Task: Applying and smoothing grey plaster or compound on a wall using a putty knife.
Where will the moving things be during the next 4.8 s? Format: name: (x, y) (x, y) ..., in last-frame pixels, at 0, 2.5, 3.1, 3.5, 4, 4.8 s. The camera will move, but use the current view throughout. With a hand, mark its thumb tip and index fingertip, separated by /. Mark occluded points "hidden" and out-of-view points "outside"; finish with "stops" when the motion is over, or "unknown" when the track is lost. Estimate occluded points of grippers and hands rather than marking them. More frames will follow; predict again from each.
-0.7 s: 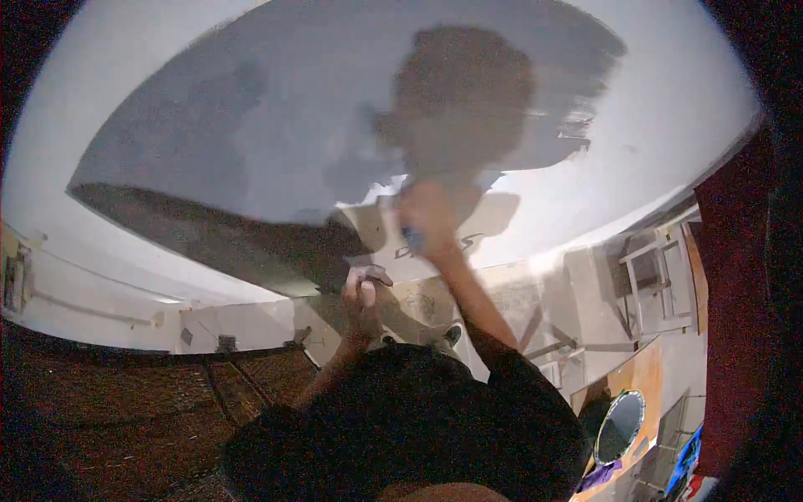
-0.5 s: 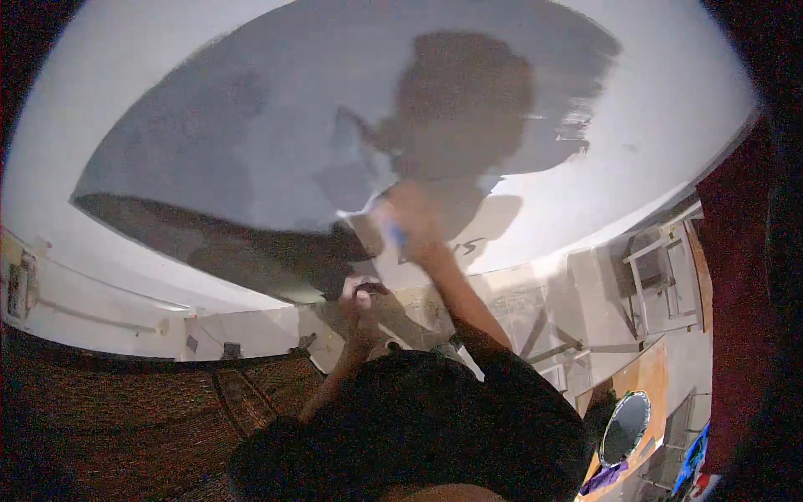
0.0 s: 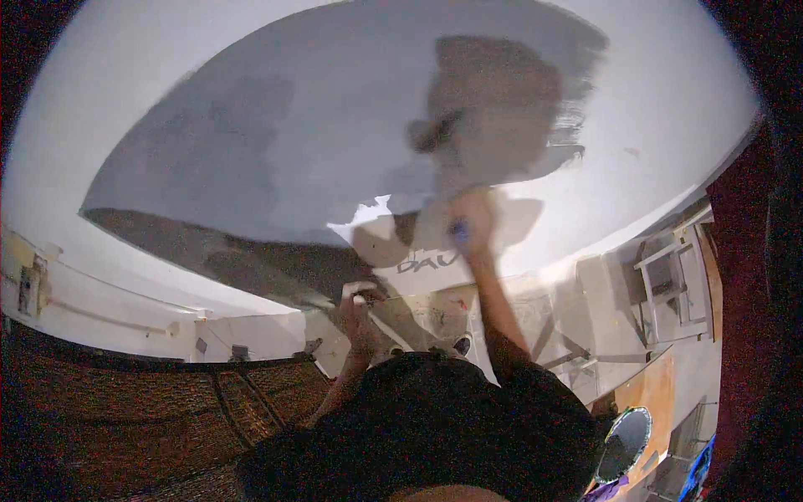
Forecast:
blue-handled paint brush: (457, 201) (404, 198) (512, 159) (611, 144) (493, 135) (452, 109)
small dark handheld tool: (368, 297) (349, 312) (428, 308) (442, 319) (449, 305) (313, 317)
left hand: (358, 297)/(373, 286) (329, 316)/(350, 295) (415, 314)/(420, 286) (448, 336)/(448, 305) (450, 317)/(446, 283) (301, 314)/(319, 296)
right hand: (466, 214)/(466, 213) (404, 206)/(400, 199) (501, 183)/(500, 178) (613, 152)/(600, 154) (482, 153)/(483, 145) (426, 135)/(430, 138)

